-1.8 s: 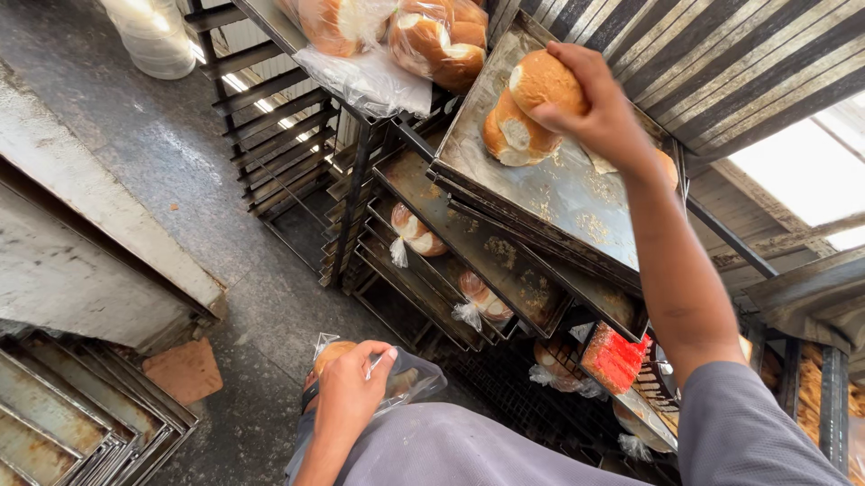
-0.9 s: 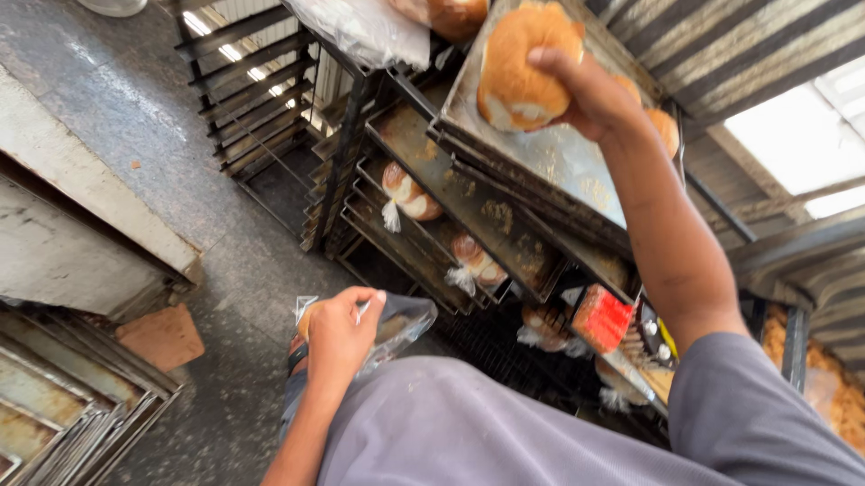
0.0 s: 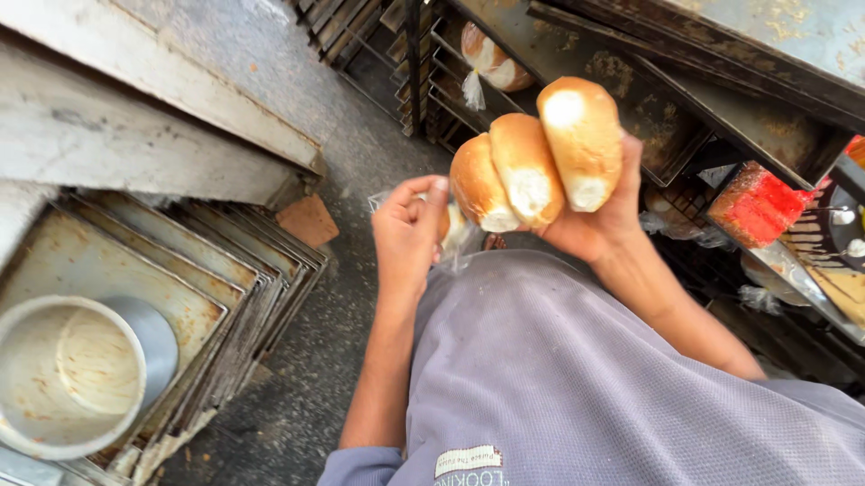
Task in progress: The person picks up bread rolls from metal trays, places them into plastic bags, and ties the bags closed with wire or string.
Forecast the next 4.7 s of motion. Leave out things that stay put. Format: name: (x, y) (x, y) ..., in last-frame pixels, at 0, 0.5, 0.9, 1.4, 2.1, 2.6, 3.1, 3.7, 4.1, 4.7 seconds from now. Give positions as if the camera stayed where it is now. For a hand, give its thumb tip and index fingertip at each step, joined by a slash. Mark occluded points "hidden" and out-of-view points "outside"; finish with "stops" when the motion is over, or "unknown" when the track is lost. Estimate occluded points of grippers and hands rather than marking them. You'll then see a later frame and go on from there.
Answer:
stack of three bread rolls: (534, 159) (537, 162) (541, 157) (524, 137) (558, 200) (550, 271) (510, 193) (529, 186) (523, 191) (498, 184)
clear plastic bag with rolls: (453, 229) (470, 256) (475, 259) (482, 248) (424, 223) (422, 196) (430, 157) (495, 142) (490, 159) (463, 173)
left hand: (440, 185)/(447, 186) (460, 195)/(458, 186) (457, 193)/(452, 192) (478, 192)/(469, 207) (408, 190)/(398, 203) (382, 170)/(377, 183) (413, 164)/(424, 172) (457, 159)/(459, 170) (459, 180)/(458, 186) (468, 178)/(465, 181)
right hand: (626, 126)/(533, 120) (626, 146)/(592, 112) (613, 175)/(639, 120) (508, 221)/(577, 68) (643, 174)/(551, 144) (588, 285)/(512, 217) (559, 188)/(497, 174) (522, 205)/(550, 147) (506, 206)/(552, 150) (479, 197)/(505, 143)

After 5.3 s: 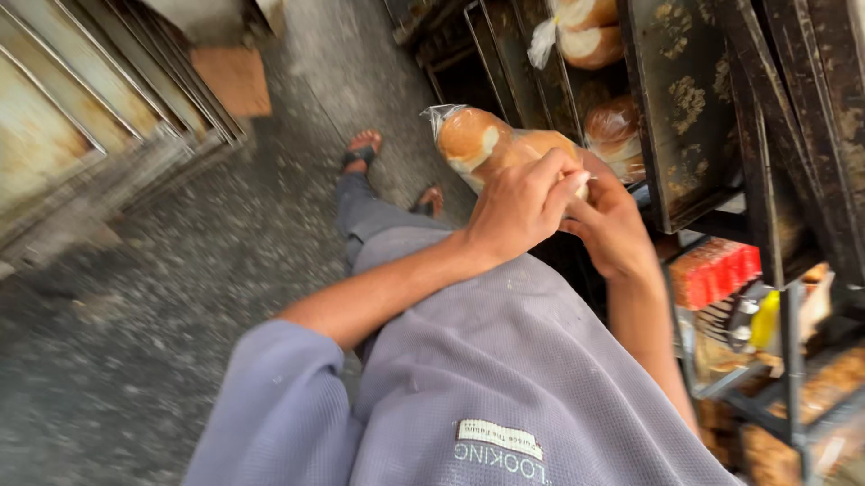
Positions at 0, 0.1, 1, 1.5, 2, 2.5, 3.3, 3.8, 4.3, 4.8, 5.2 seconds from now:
stack of three bread rolls: (541, 154) (526, 161) (550, 153) (534, 154) (528, 180) (531, 172) (571, 184) (515, 191) (567, 209) (533, 184) (488, 96)
clear plastic bag with rolls: (503, 149) (495, 159) (543, 150) (517, 145) (527, 177) (534, 171) (568, 186) (507, 189) (564, 199) (521, 174) (487, 95)
left hand: (581, 180)/(571, 179) (589, 184)/(577, 183) (552, 108)/(545, 120) (544, 126)/(540, 135) (537, 140)/(530, 155) (546, 145)/(538, 155) (527, 145)/(519, 153) (506, 137)/(498, 147) (596, 151)/(577, 161) (555, 241)/(509, 105) (521, 111)/(494, 45)
right hand: (564, 197)/(568, 162) (560, 190)/(565, 157) (638, 162)/(640, 139) (497, 188)/(524, 117) (487, 211)/(507, 143) (492, 184)/(512, 137) (583, 232)/(591, 142) (532, 249)/(625, 128) (579, 154)/(575, 135) (559, 135)/(550, 126) (505, 69)/(487, 55)

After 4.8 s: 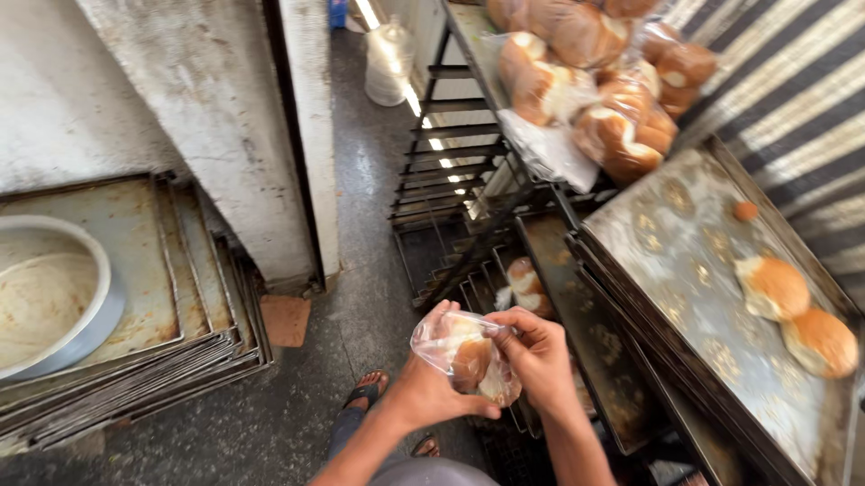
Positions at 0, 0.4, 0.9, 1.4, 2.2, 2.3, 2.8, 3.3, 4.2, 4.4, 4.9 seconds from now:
stack of three bread rolls: (476, 362) (447, 305) (416, 242) (425, 143) (431, 91) (429, 103) (427, 79) (420, 84) (485, 200) (498, 236) (497, 284)
clear plastic bag with rolls: (468, 354) (446, 303) (413, 233) (419, 134) (427, 87) (428, 99) (420, 76) (416, 80) (484, 192) (498, 226) (496, 274)
yellow rubber band: hidden hidden hidden hidden hidden hidden hidden (447, 17) (509, 184) (520, 209) (524, 250)
left hand: (494, 409)/(459, 310) (466, 315)/(450, 279) (414, 207)/(419, 199) (419, 116)/(426, 106) (429, 70)/(425, 75) (435, 84)/(429, 89) (424, 72)/(420, 74) (421, 69)/(427, 59) (507, 182)/(505, 181) (517, 208)/(516, 207) (511, 249)/(509, 245)
right hand: (491, 331)/(484, 324) (455, 290)/(446, 283) (512, 195)/(505, 193) (483, 155)/(481, 155) (480, 26)/(481, 24) (481, 30)/(481, 29) (482, 32)/(482, 34) (455, 18)/(452, 27) (510, 187)/(507, 190) (520, 213)/(521, 212) (536, 262)/(528, 258)

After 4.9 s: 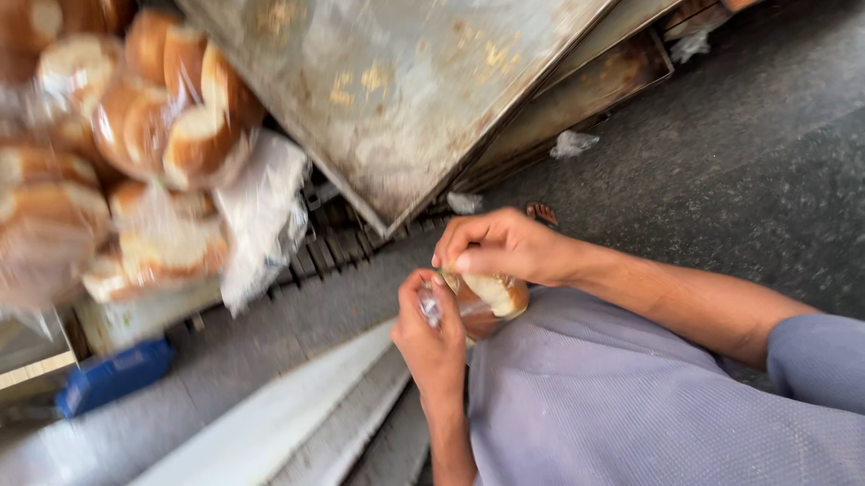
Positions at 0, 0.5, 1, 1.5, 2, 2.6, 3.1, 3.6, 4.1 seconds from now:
stack of three bread rolls: (492, 296) (491, 344) (472, 374) (455, 399) (456, 358) (554, 311) (603, 272) (596, 309) (549, 340)
clear plastic bag with rolls: (478, 297) (465, 348) (416, 412) (451, 394) (460, 363) (552, 313) (609, 277) (595, 308) (550, 339)
yellow rubber band: (441, 271) (452, 314) (471, 366) (473, 333) (497, 316) (586, 251) (610, 198) (583, 235) (583, 300)
left hand: (439, 281)/(431, 277) (451, 328)/(438, 319) (426, 372)/(418, 359) (451, 426)/(397, 380) (462, 394)/(445, 385) (505, 336)/(503, 318) (570, 308)/(569, 291) (618, 336)/(534, 319) (550, 340)/(541, 324)
right hand: (462, 269)/(456, 275) (469, 306)/(449, 318) (489, 407)/(435, 342) (479, 349)/(437, 316) (497, 334)/(468, 298) (594, 278)/(550, 246) (626, 241)/(568, 190) (580, 248)/(574, 251) (603, 330)/(535, 302)

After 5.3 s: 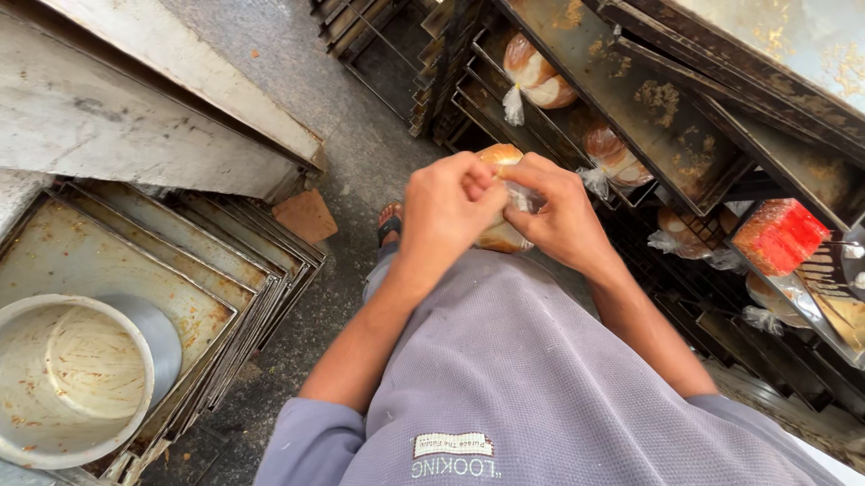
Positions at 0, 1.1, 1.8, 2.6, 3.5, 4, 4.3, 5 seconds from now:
stack of three bread rolls: (503, 203) (546, 194) (542, 192) (531, 184) (541, 184) (545, 170) (555, 174) (542, 191)
clear plastic bag with rolls: (504, 200) (546, 194) (541, 194) (531, 188) (540, 188) (543, 174) (554, 180) (545, 192)
yellow rubber band: (497, 173) hidden (520, 225) (574, 245) (579, 236) (583, 230) (555, 251) (577, 243)
left hand: (503, 187)/(486, 183) (542, 178)/(539, 166) (545, 180)/(533, 166) (530, 189)/(520, 185) (565, 207)/(572, 187) (538, 187)/(533, 175) (514, 172)/(506, 153) (493, 131)/(493, 121)
right hand: (505, 209)/(490, 169) (573, 178)/(596, 155) (535, 255)/(511, 226) (587, 219)/(530, 192) (552, 221)/(581, 194) (592, 210)/(535, 177) (534, 259)/(523, 198) (568, 234)/(619, 273)

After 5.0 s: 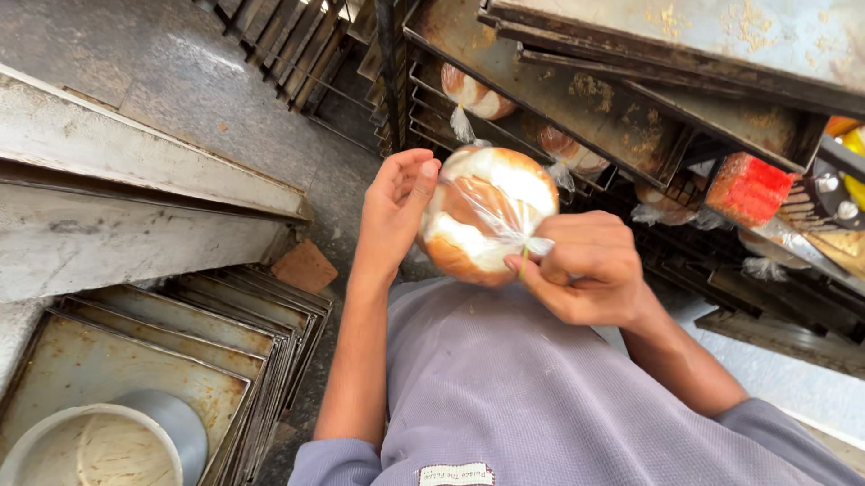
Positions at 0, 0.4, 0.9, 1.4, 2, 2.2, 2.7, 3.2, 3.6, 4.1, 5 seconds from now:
stack of three bread rolls: (487, 213) (497, 189) (477, 216) (465, 193) (484, 212) (429, 238) (490, 208) (572, 252) (685, 300) (679, 334) (697, 253)
clear plastic bag with rolls: (489, 213) (494, 193) (480, 216) (465, 197) (483, 215) (429, 238) (490, 208) (542, 235) (663, 267) (688, 318) (694, 249)
yellow rubber band: (524, 259) (514, 244) (504, 229) (542, 241) hidden hidden hidden hidden hidden hidden hidden
left hand: (430, 165)/(432, 154) (550, 288)/(526, 216) (467, 189)/(470, 187) (482, 213)/(476, 208) (347, 180)/(373, 181) (354, 198)/(410, 182) (388, 185)/(431, 148) (500, 199)/(496, 165) (642, 222)/(629, 177) (665, 276)/(665, 235) (669, 282)/(659, 234)
right hand: (514, 252)/(569, 280) (522, 256)/(569, 261) (509, 241)/(529, 238) (538, 218)/(488, 207) (488, 254)/(516, 263) (489, 271)/(520, 277) (578, 235)/(632, 207) (619, 277)/(610, 212) (724, 322)/(706, 260) (690, 337)/(689, 348) (707, 250)/(701, 262)

